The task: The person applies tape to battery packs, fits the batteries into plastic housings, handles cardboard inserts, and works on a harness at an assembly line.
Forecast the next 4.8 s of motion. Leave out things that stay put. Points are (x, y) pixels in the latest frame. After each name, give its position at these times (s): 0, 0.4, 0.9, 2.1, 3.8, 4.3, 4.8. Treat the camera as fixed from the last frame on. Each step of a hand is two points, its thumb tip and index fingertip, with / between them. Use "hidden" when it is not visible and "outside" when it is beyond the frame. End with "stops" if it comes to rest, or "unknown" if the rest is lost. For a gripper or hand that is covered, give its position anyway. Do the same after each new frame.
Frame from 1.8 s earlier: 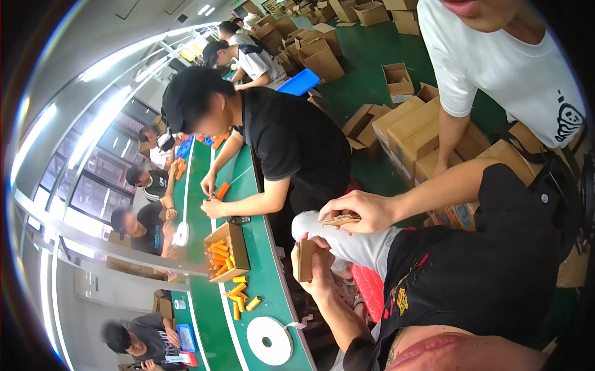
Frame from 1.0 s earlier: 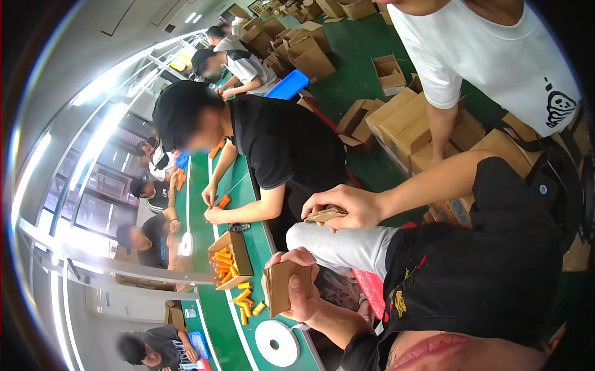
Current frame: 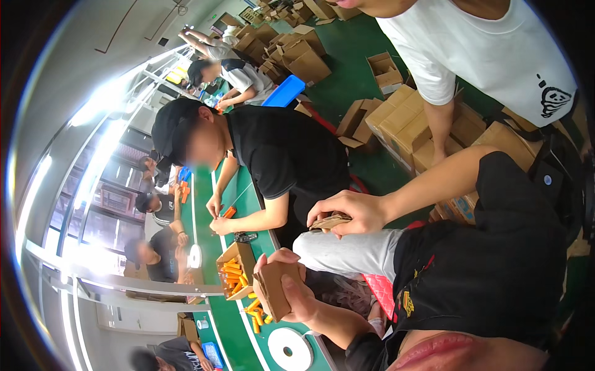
folded brown cardboard piece: (278, 288) (275, 281) (265, 312) (325, 268) (370, 303) hidden hidden
left hand: (284, 274)/(252, 255) (279, 272)/(252, 249) (282, 319)/(268, 295) (339, 262)/(321, 248) (376, 299)/(364, 307) (375, 304)/(379, 305) (316, 344)/(287, 348)
right hand: (328, 229)/(310, 225) (329, 234)/(311, 227) (329, 237)/(314, 226) (320, 262)/(303, 252) unknown

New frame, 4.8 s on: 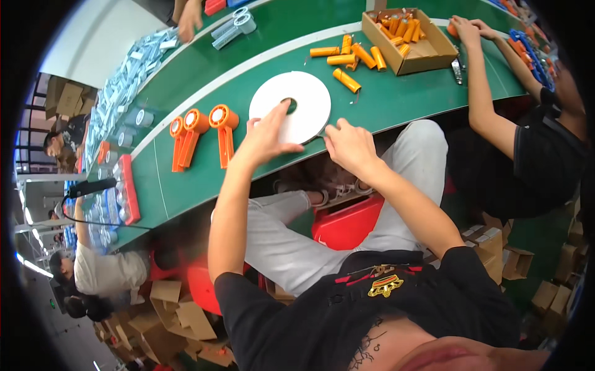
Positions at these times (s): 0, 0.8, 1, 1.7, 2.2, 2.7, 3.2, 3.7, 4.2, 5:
white foam tape roll: (290, 107) (266, 97) (282, 110) (296, 135) (291, 121) (335, 123) (324, 96) stops
orange plastic fan housing: (224, 132) (224, 132) (224, 132) (224, 132) (224, 132) (224, 132) (225, 135) (256, 124) (249, 136) (243, 123)
orange cylindrical battery pack: (347, 81) (358, 48) (370, 60) (349, 87) (341, 68) (356, 15) (394, 35) (342, 5) (273, 124) (267, 112)
left hand: (300, 146)/(290, 102) (296, 155)/(264, 96) (306, 170)/(289, 110) (305, 206)/(319, 145) (302, 195)/(315, 123) (373, 195)/(353, 111) (216, 131)/(237, 112) (244, 132)/(246, 122) (254, 122)/(253, 123) (249, 127)/(254, 123)
right hand: (321, 145)/(332, 140) (354, 64)/(348, 42) (365, 74)/(357, 47) (346, 84)/(318, 55) (332, 54)/(323, 42) (342, 14)/outside (385, 36)/(386, 14) (336, 5)/outside (276, 129)/(267, 108) (266, 144)/(263, 140)

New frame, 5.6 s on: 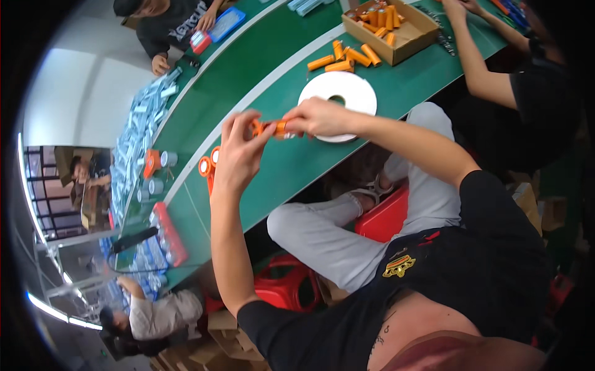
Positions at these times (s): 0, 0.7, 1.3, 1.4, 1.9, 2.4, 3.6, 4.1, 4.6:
white foam tape roll: (337, 104) (337, 104) (259, 145) (257, 158) (281, 140) (288, 139) (336, 106) stops
orange plastic fan housing: (266, 129) (264, 45) (269, 24) stops
orange plastic fan housing: (217, 160) (217, 160) (217, 160) (217, 160) (217, 160) (217, 160) (217, 160) (233, 175) (264, 144)
orange cylindrical battery pack: (283, 128) (268, 46) hidden hidden hidden hidden hidden hidden hidden
orange cylindrical battery pack: (338, 67) (338, 67) (340, 46) (340, 42) (342, 14) (323, 75) (352, 25) (348, 51) (354, 60)
left hand: (263, 141)/(275, 126) (277, 77)/(268, 56) (300, 176)/(255, 140) (303, 188)/(257, 149) (326, 182)/(286, 130) (326, 193)/(311, 132) (342, 145)/(335, 111) (231, 164)/(226, 150) (260, 163)/(254, 148)
right hand: (285, 127)/(287, 130) (375, 138)/(390, 122) (338, 90)/(336, 82) (336, 71)/(331, 64) (339, 24)/(343, 11) (297, 66)/(287, 63) (346, 23)/(354, 11) (337, 53)/(340, 39) (345, 57)/(348, 47)

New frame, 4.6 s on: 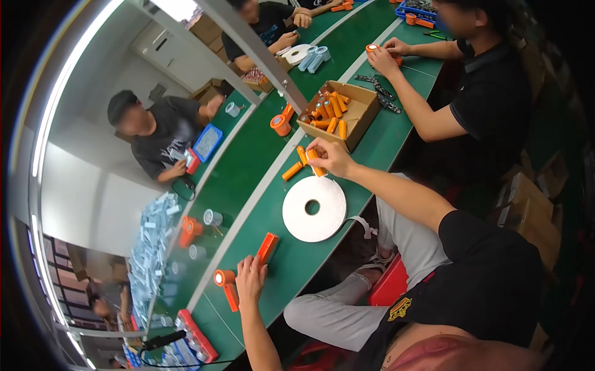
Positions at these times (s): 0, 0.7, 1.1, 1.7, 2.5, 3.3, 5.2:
white foam tape roll: (314, 209) (314, 209) (314, 209) (314, 209) (314, 209) (314, 209) (281, 224)
orange plastic fan housing: (265, 252) (296, 262) (294, 260) (308, 250) (289, 215) (291, 101) (291, 101)
orange cylindrical battery pack: (315, 162) (304, 247) (307, 253) (306, 235) (305, 210) hidden hidden
orange cylindrical battery pack: (292, 171) (292, 171) (292, 171) (292, 171) (292, 171) (292, 171) (276, 174)
left hand: (266, 268)/(258, 256) (288, 259)/(284, 261) (282, 256)/(281, 255) (289, 256)/(285, 250) (289, 221)/(293, 213) (323, 239)/(313, 206) (324, 241)/(281, 211)
right hand: (308, 161)/(309, 150) (300, 252)/(288, 239) (307, 260)/(292, 253) (302, 255)/(294, 252) (312, 206)/(308, 208) (356, 228)/(361, 212) (270, 170)/(263, 161)

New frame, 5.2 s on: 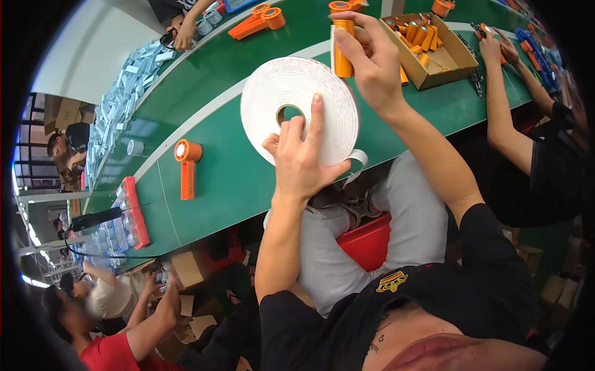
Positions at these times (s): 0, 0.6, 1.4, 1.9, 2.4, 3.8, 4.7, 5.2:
white foam tape roll: (298, 114) (336, 114) stops
orange plastic fan housing: (188, 165) (188, 165) (196, 164) (253, 147) (287, 172) (270, 177) (354, 140) (323, 56)
orange cylindrical battery pack: (343, 48) (379, 27) (329, 55) (324, 62) (307, 138) (290, 172) (308, 145) (297, 65)
left hand: (339, 164)/(312, 99) (306, 134)/(301, 101) (194, 172)/(187, 146) (225, 164)/(232, 146) (288, 167)/(283, 160) (275, 153)/(276, 150) (277, 160)/(297, 145) (256, 89)/(272, 72)
right hand: (335, 39)/(330, 25) (371, 23)/(386, 17) (312, 69)/(320, 40) (312, 76)/(314, 48) (311, 142)/(300, 111) (297, 171)/(286, 160) (308, 146)/(314, 146) (357, 99)/(359, 82)

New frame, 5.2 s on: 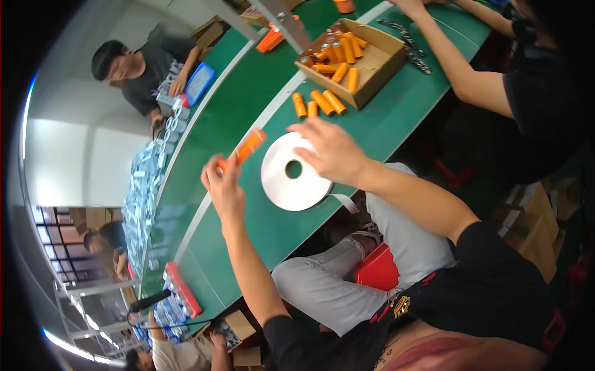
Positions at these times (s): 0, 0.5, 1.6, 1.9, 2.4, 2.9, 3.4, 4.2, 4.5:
white foam tape roll: (297, 171) (297, 174) (245, 184) (250, 178) (245, 181) (265, 162) (265, 163) (270, 164) (270, 171)
orange plastic fan housing: (241, 153) (237, 116) stops
orange cylindrical battery pack: (312, 110) (312, 110) (312, 107) (288, 100) (293, 123) (290, 120) (286, 133) (298, 133) (295, 130)
left hand: (230, 176)/(235, 159) (258, 172)/(255, 148) (293, 199)/(240, 177) (295, 192)/(244, 169) (282, 178)/(233, 166) (307, 187)/(263, 152) (308, 189)/(267, 152) (309, 192)/(274, 151) (312, 179)/(265, 152)
right hand: (297, 159)/(293, 142) (326, 202)/(314, 172) (318, 118)/(322, 113) (304, 97)/(296, 110) (308, 111)/(295, 116) (298, 118)/(292, 115) (290, 135)/(290, 116) (293, 127)/(292, 108) (287, 134)/(297, 100)

